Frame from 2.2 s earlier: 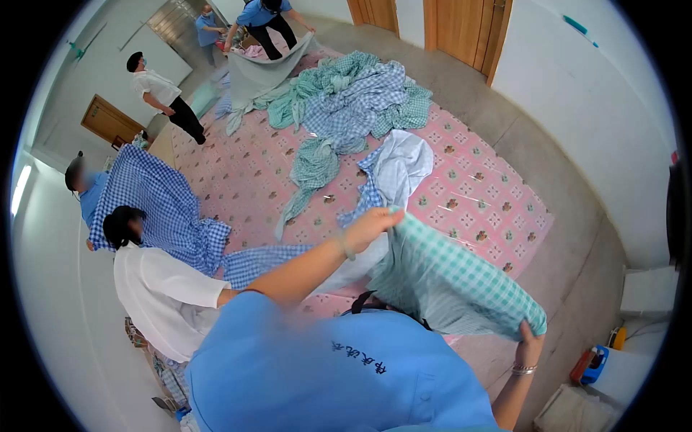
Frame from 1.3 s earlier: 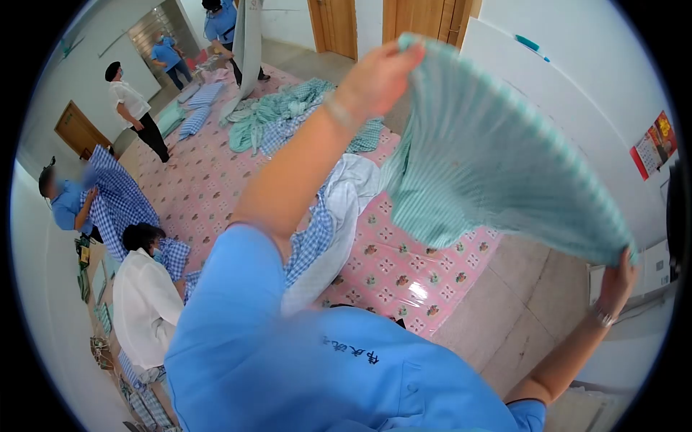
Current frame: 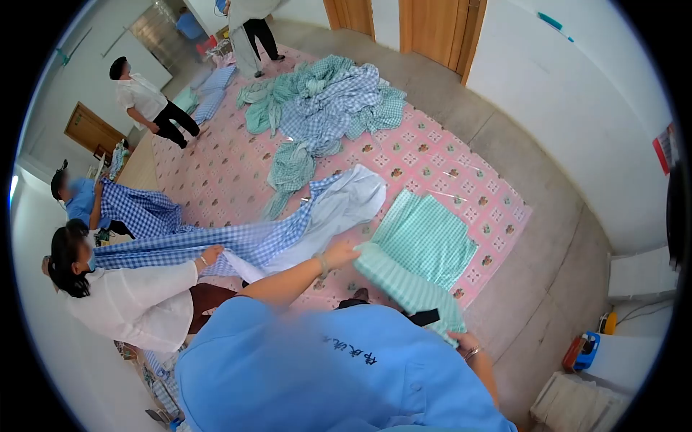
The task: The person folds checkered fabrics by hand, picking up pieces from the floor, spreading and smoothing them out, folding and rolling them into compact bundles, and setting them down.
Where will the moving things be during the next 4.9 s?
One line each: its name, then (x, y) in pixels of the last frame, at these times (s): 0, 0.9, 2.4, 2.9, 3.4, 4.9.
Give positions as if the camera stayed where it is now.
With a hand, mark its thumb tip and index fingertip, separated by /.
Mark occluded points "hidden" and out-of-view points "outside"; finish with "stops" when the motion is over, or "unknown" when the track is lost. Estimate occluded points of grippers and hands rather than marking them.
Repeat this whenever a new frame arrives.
mint green checkered sheet: (419, 257) (558, 229) (432, 239) (420, 256) (429, 245) (328, 308)
left hand: (360, 254)/(359, 258) (528, 40)/(532, 42) (416, 197)/(410, 198) (396, 227)/(388, 224) (406, 227)/(406, 229) (304, 339)/(310, 346)
right hand: (453, 329)/(450, 325) (670, 233)/(667, 221) (473, 255)/(480, 259) (449, 267)/(454, 276) (453, 263)/(452, 264) (387, 263)/(394, 266)

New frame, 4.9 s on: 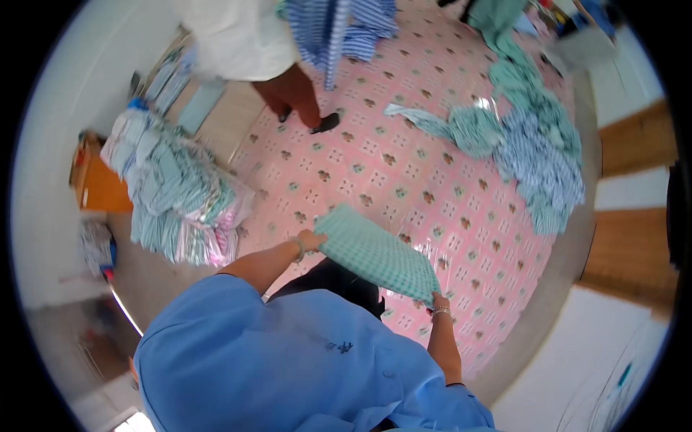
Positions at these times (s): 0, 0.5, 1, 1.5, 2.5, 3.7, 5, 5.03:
mint green checkered sheet: (376, 255) (296, 214) (215, 169) (170, 134) (227, 54) (238, 19) (298, 3) (298, 3)
left hand: (325, 236)/(318, 242) (209, 213)/(218, 224) (149, 189)/(155, 191) (117, 142)/(122, 144) (177, 23)/(180, 26) outside outside outside
right hand: (433, 290)/(431, 297) (339, 184)/(343, 193) (218, 114)/(226, 119) (173, 77)/(176, 80) (231, 9)/(234, 16) outside outside outside

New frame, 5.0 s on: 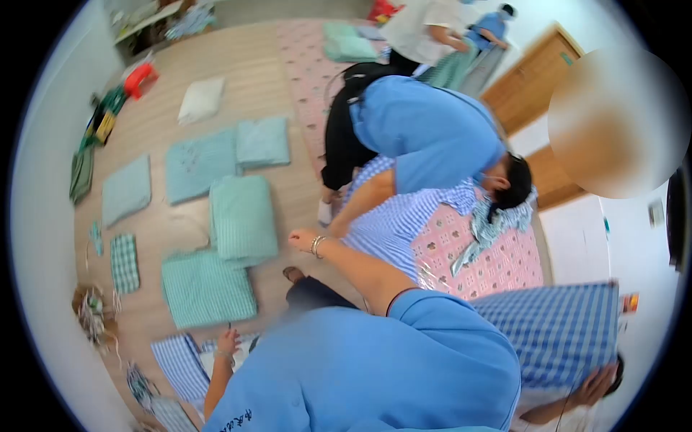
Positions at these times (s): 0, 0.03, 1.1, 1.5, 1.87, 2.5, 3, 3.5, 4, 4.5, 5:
left hand: (234, 330)/(237, 332) (235, 329)/(238, 331) (416, 337)/(412, 335) (406, 317)/(403, 314) (415, 295)/(409, 295) (445, 349)/(440, 347) (488, 390)/(483, 388) (507, 402)/(504, 401) (523, 368)/(519, 367) (524, 355)/(521, 355) (545, 302)/(541, 302)
right hand: (292, 242)/(293, 244) (295, 239)/(296, 242) (435, 381)/(431, 382) (437, 417)/(430, 416) outside/(491, 428) (480, 428)/(475, 425) outside outside (494, 421)/(491, 421) (544, 374)/(542, 374) (547, 330)/(545, 331)

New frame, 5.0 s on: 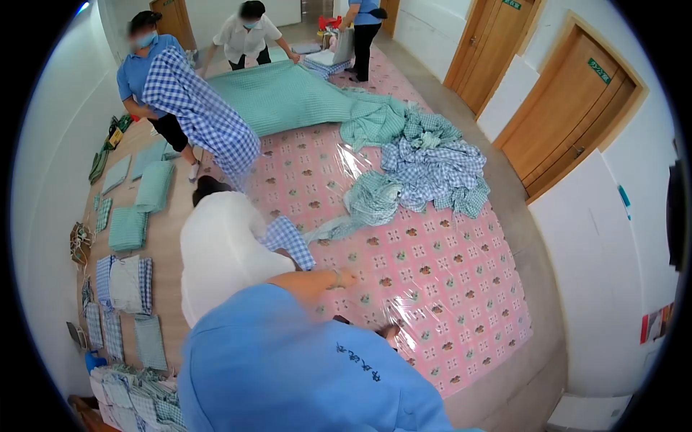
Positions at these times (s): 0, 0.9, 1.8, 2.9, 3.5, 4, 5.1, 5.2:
pale green checkered sheet: (424, 139) (424, 139) (424, 139) (451, 111) (473, 123) (497, 150) (523, 326) (526, 339)
left hand: (355, 284)/(352, 284) (411, 207)/(410, 207) (425, 156)/(425, 162) (430, 134)/(428, 138) (477, 134)/(477, 129) (531, 125)/(529, 130) (616, 373)/(610, 383) (615, 380)/(608, 391)
right hand: (423, 364)/(418, 365) (483, 198)/(481, 203) (434, 119)/(436, 126) (459, 112)/(456, 114) (508, 116)/(507, 115) (509, 161)/(506, 148) (491, 295)/(481, 294) (488, 294)/(479, 292)

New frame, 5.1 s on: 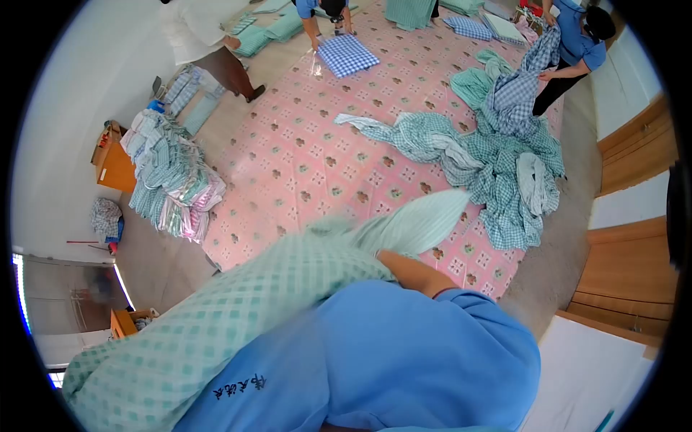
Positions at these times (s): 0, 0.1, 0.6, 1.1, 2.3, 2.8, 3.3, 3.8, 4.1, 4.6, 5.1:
pale green checkered sheet: (297, 275) (279, 286) (358, 202) (456, 269) (492, 286) (430, 276) (396, 267) (525, 200) (512, 225) (441, 236) (491, 250)
left hand: (90, 285)/(95, 291) (87, 284)/(91, 289) (172, 169)/(169, 179) (421, 298)/(454, 262) (483, 300)/(484, 289) (308, 250)/(306, 244) (306, 265)/(302, 257) (428, 60)/(439, 44) (353, 178)/(353, 173) (278, 261)/(279, 256) (427, 267)/(435, 256)
right hand: (361, 255)/(362, 249) (361, 250)/(363, 242) (622, 188)/(616, 178) (472, 282)/(470, 274) (563, 331)/(564, 324) (476, 346)/(477, 336) (480, 294)/(485, 290) unknown

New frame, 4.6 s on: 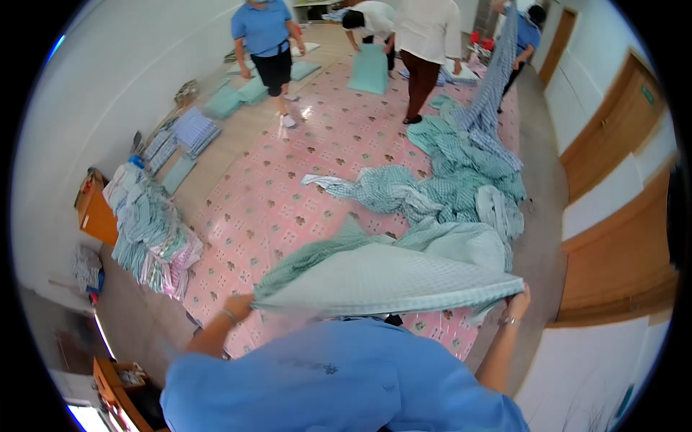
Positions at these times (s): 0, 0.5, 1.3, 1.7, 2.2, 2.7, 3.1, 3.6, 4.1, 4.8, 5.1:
pale green checkered sheet: (395, 270) (440, 274) (431, 279) (416, 278) (407, 293) (399, 285) (400, 287) (423, 293) (445, 316) (463, 301) (438, 306)
left hand: (253, 306)/(254, 301) (379, 296)/(385, 285) (333, 282)/(334, 280) (405, 316)/(414, 309) (351, 299)/(355, 292) (390, 324)/(393, 316) (382, 321)/(383, 315) (397, 334)/(401, 323) (391, 319)/(396, 311) (383, 307)/(382, 306) (393, 338)/(396, 334)
right hand: (517, 284)/(515, 279) (393, 298)/(384, 279) (516, 319)/(515, 316) (410, 314)/(412, 299) (508, 292)/(507, 288) (397, 331)/(396, 309) (403, 328)/(399, 322) (414, 338)/(411, 334) unknown

